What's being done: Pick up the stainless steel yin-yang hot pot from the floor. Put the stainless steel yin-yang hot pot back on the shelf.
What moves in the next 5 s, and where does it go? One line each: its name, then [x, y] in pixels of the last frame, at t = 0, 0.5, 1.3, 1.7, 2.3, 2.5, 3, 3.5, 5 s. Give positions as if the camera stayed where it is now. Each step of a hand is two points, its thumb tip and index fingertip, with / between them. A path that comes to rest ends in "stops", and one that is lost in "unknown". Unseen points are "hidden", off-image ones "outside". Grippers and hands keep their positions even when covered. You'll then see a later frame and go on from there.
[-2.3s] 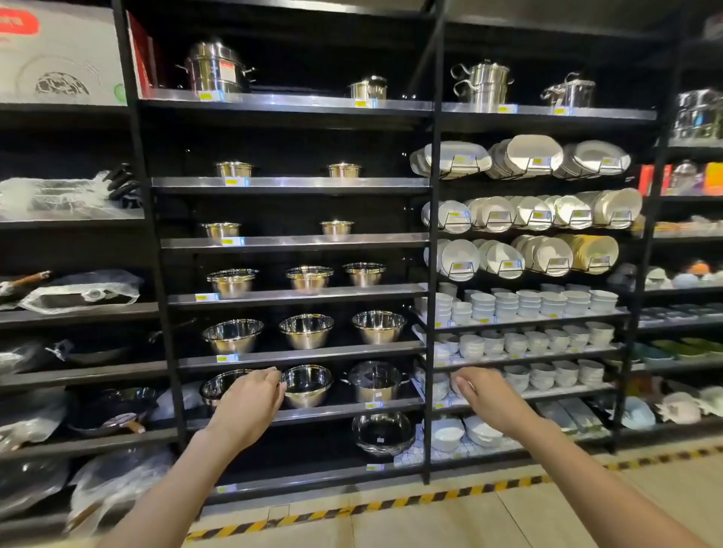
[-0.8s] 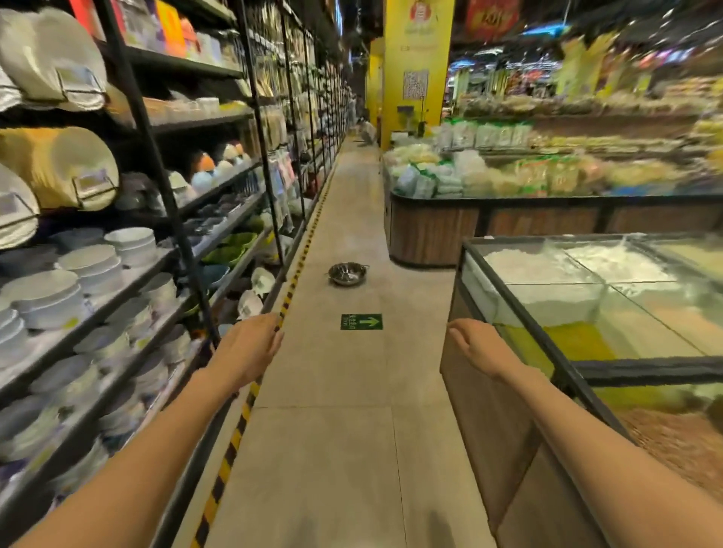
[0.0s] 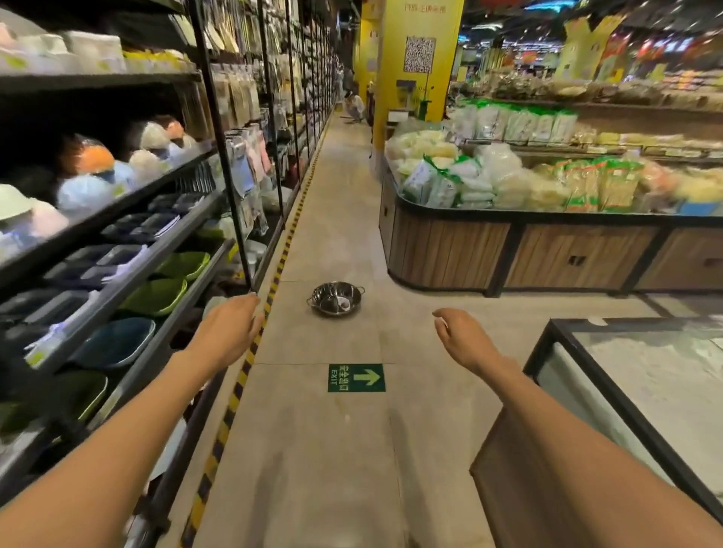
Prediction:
stainless steel divided hot pot: [336, 298] [336, 298] [336, 298] [336, 298] [335, 300] [335, 300] [332, 277] [316, 195] [273, 273]
left hand: [262, 312]/[260, 304] [284, 208]/[280, 210] [304, 207]/[302, 208] [313, 270]/[311, 267] [317, 295]/[313, 292] [316, 297]/[313, 291] [314, 274]/[311, 268] [292, 198]/[287, 190] [317, 269]/[306, 280]
right hand: [438, 317]/[438, 323] [391, 220]/[392, 227] [368, 216]/[367, 221] [359, 274]/[360, 275] [355, 298]/[357, 293] [355, 298]/[357, 292] [352, 276]/[355, 269] [339, 192]/[340, 183] [244, 259]/[205, 263]

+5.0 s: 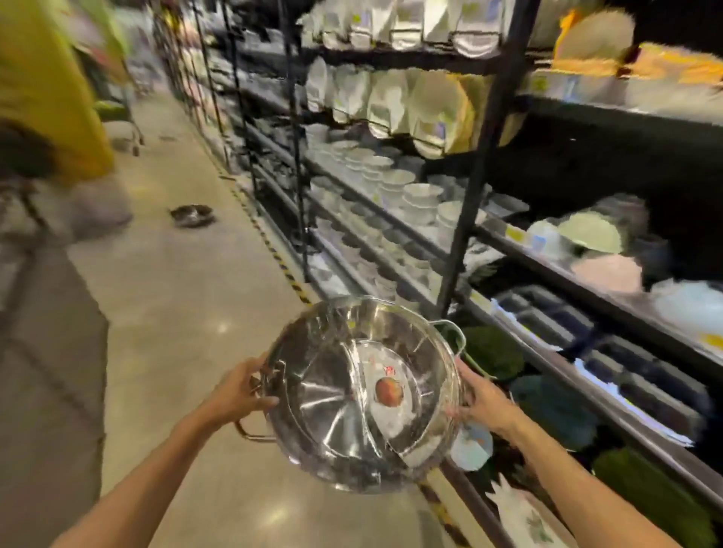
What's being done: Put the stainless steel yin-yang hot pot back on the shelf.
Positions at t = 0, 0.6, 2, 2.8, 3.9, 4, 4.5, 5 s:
stainless steel divided hot pot: [361, 393] [229, 287] [172, 140] [220, 136] [234, 171] [238, 180] [259, 209] [271, 208]
left hand: [286, 402]/[286, 368] [164, 327]/[165, 296] [149, 163]/[152, 152] [214, 149]/[221, 147] [235, 182]/[244, 179] [239, 190]/[247, 187] [261, 210]/[268, 207] [270, 210]/[280, 206]
right hand: [443, 415]/[451, 358] [303, 297]/[303, 260] [215, 165]/[216, 154] [243, 168]/[256, 167] [241, 200]/[255, 200] [247, 208]/[260, 206] [270, 225]/[281, 222] [279, 224]/[288, 223]

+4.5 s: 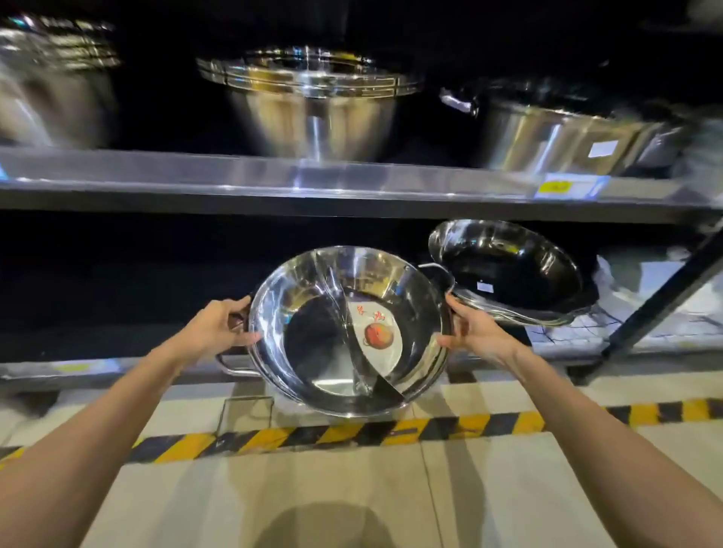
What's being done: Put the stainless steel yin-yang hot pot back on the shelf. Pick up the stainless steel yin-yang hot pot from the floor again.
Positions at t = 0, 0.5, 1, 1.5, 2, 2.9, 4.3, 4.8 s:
stainless steel divided hot pot: [348, 331] [337, 290] [323, 284] [325, 284] [325, 282] [338, 288] stops
left hand: [259, 343]/[250, 302] [263, 307]/[255, 266] [256, 296]/[258, 259] [261, 295]/[255, 261] [260, 286]/[246, 264] outside unknown
right hand: [436, 345]/[442, 299] [412, 314]/[407, 287] [385, 307]/[392, 268] [386, 303]/[397, 265] [386, 301]/[399, 266] [102, 234]/[105, 244] unknown

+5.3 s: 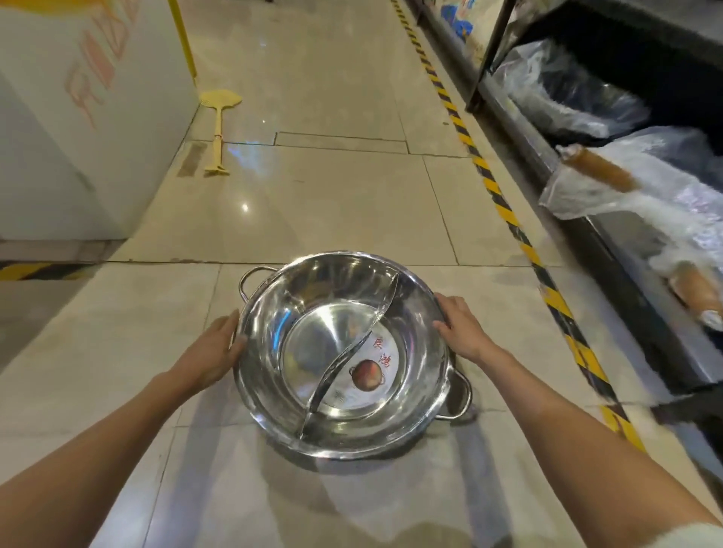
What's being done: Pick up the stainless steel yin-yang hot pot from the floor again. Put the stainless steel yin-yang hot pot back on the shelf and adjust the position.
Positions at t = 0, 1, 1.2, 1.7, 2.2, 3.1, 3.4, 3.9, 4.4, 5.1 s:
larger stainless steel divided hot pot: [342, 355] [416, 281] [600, 156] hidden hidden outside outside outside outside outside
left hand: [251, 332]/[239, 311] [289, 243]/[307, 176] [415, 18]/outside unknown
right hand: [432, 324]/[431, 294] [568, 294]/[568, 236] outside unknown

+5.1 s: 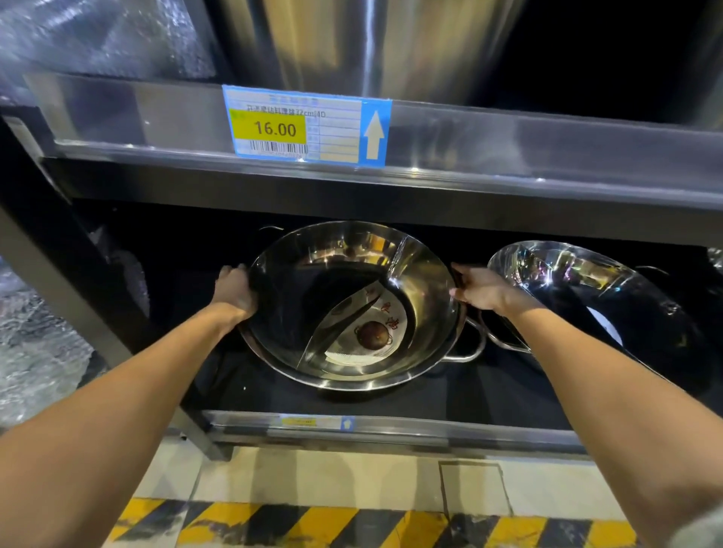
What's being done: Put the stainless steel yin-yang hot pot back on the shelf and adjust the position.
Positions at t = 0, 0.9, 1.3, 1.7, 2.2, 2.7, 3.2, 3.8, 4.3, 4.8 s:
larger stainless steel divided hot pot: [351, 305] [339, 310] [339, 311] [345, 313] [344, 313] [342, 309] [335, 302] [329, 303] stops
left hand: [248, 288]/[245, 278] [240, 335]/[224, 299] [241, 324]/[216, 290] [242, 327]/[220, 301] [240, 338]/[220, 307] [240, 337]/[222, 306] [235, 328]/[217, 302] [237, 322]/[219, 297] [508, 352]/[474, 331] [582, 364]/[521, 344]
right hand: [448, 290]/[452, 264] [421, 360]/[448, 327] [413, 364]/[458, 320] [424, 358]/[458, 314] [433, 354]/[459, 317] [433, 347]/[452, 315] [426, 341]/[439, 313] [448, 333]/[462, 313] outside [707, 336]/[703, 317]

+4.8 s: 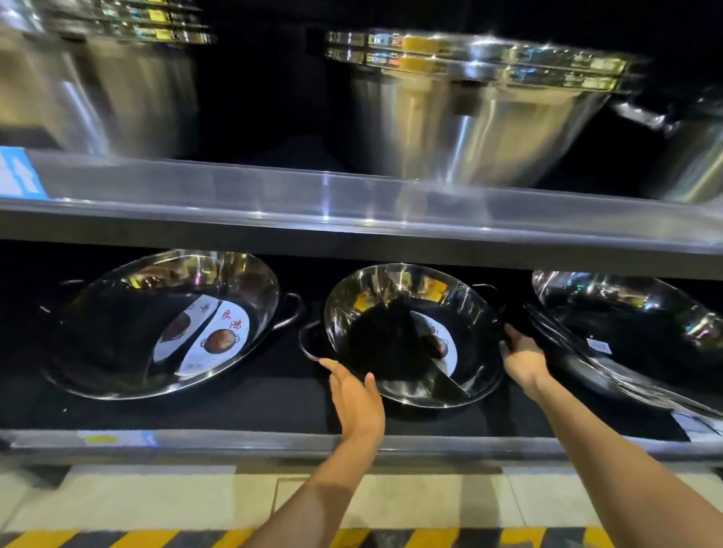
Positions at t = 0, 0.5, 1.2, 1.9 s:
left hand: [366, 371]/[319, 356] [351, 363]/[336, 356] [346, 358]/[341, 326] [350, 350]/[342, 315]
right hand: [504, 344]/[508, 327] [501, 360]/[507, 336] [496, 362]/[507, 331] [498, 353]/[508, 329]

